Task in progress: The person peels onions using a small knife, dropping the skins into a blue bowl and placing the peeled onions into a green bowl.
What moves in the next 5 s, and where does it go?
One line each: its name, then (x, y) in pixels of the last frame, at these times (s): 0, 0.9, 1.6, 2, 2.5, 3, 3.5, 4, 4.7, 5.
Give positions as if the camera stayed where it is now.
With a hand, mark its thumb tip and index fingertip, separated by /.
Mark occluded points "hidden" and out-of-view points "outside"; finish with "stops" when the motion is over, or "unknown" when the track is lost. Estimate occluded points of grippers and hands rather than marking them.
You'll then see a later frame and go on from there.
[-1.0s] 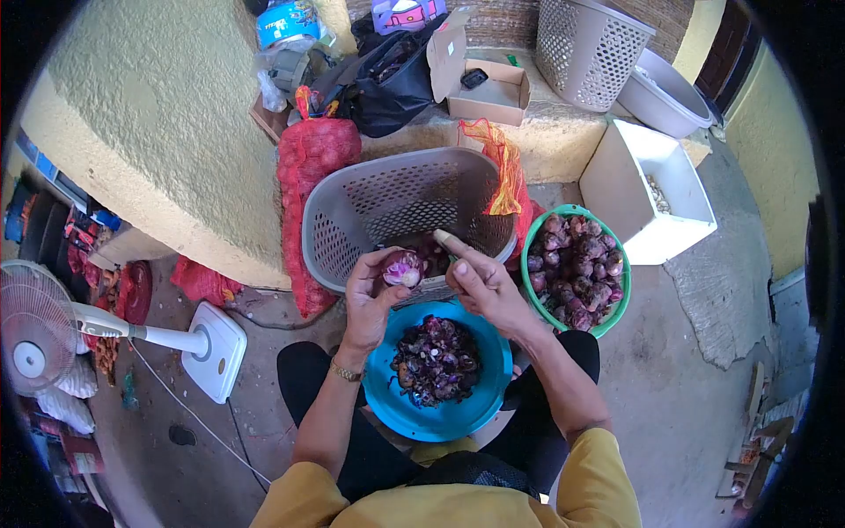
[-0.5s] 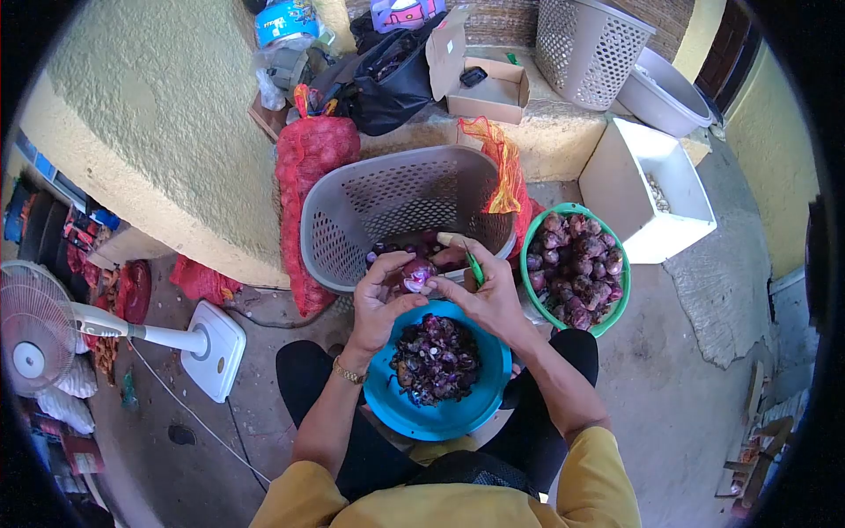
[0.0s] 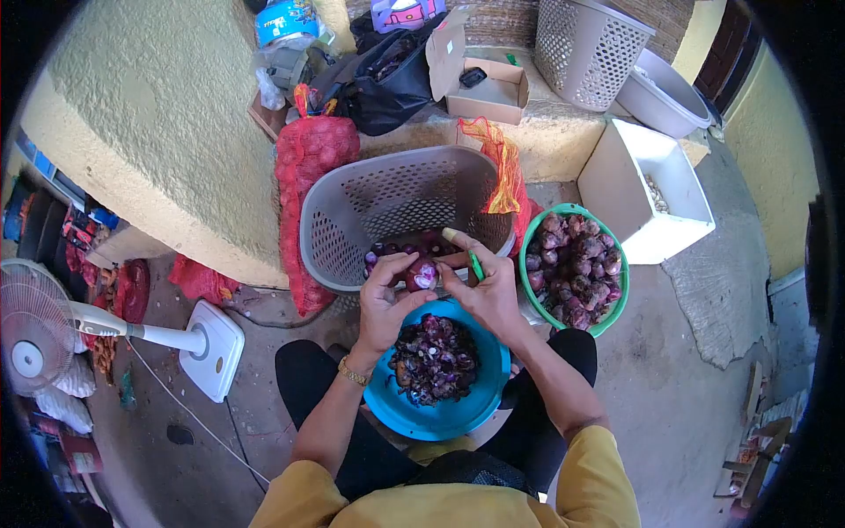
peeled purple-white onion: (421, 275) (422, 274) (408, 278) (396, 272) hidden hidden hidden hidden hidden hidden
small green-handled knife: (475, 267) (476, 252) (488, 257) (468, 277) (467, 276) (494, 287) (554, 253) (603, 222) (484, 312) (470, 300)
unpeeled red onion: hidden hidden hidden hidden hidden hidden hidden (579, 214) (414, 278) (402, 281)
left hand: (432, 299)/(416, 256) (431, 290)/(419, 249) (415, 293)/(416, 262) (408, 292)/(393, 249) (378, 256)/(392, 256) (392, 263)/(410, 257) (411, 274)/(429, 268) (417, 281)/(424, 262) (430, 303)/(411, 252) (419, 302)/(400, 255)
right hand: (442, 273)/(447, 234) (446, 275)/(445, 245) (459, 290)/(456, 259) (440, 306)/(437, 273) (440, 288)/(445, 263) (481, 307)/(481, 266) (574, 254)/(599, 220) (571, 218)/(605, 200) (479, 256)/(467, 263) (469, 274)/(457, 287)

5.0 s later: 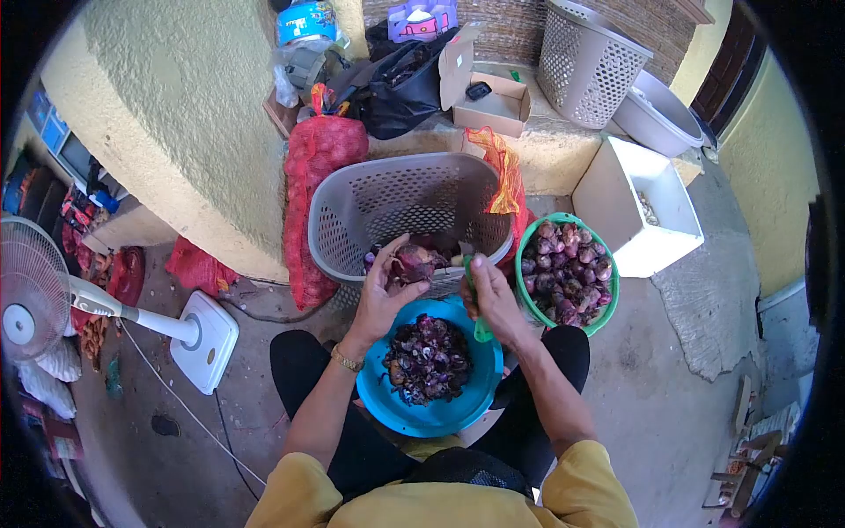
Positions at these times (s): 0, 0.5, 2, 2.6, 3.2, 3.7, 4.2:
small green-handled knife: (473, 286) (443, 337) (465, 352) (470, 324) (460, 339) (459, 336) (453, 323)
unpeeled red onion: (412, 264) (403, 322) (387, 350) (413, 354) (375, 343) (386, 342) (398, 347)
left hand: (427, 284)/(411, 240) (400, 326)/(403, 303) (392, 359)/(385, 324) (436, 372)/(410, 328) (380, 367)/(366, 316) (406, 368)/(385, 309) (415, 371)/(393, 320)
right hand: (474, 261)/(461, 274) (452, 354)/(445, 329) (451, 364)/(458, 354) (440, 342)/(448, 313) (445, 362)/(452, 341) (446, 356)/(450, 332) (424, 342)/(431, 307)

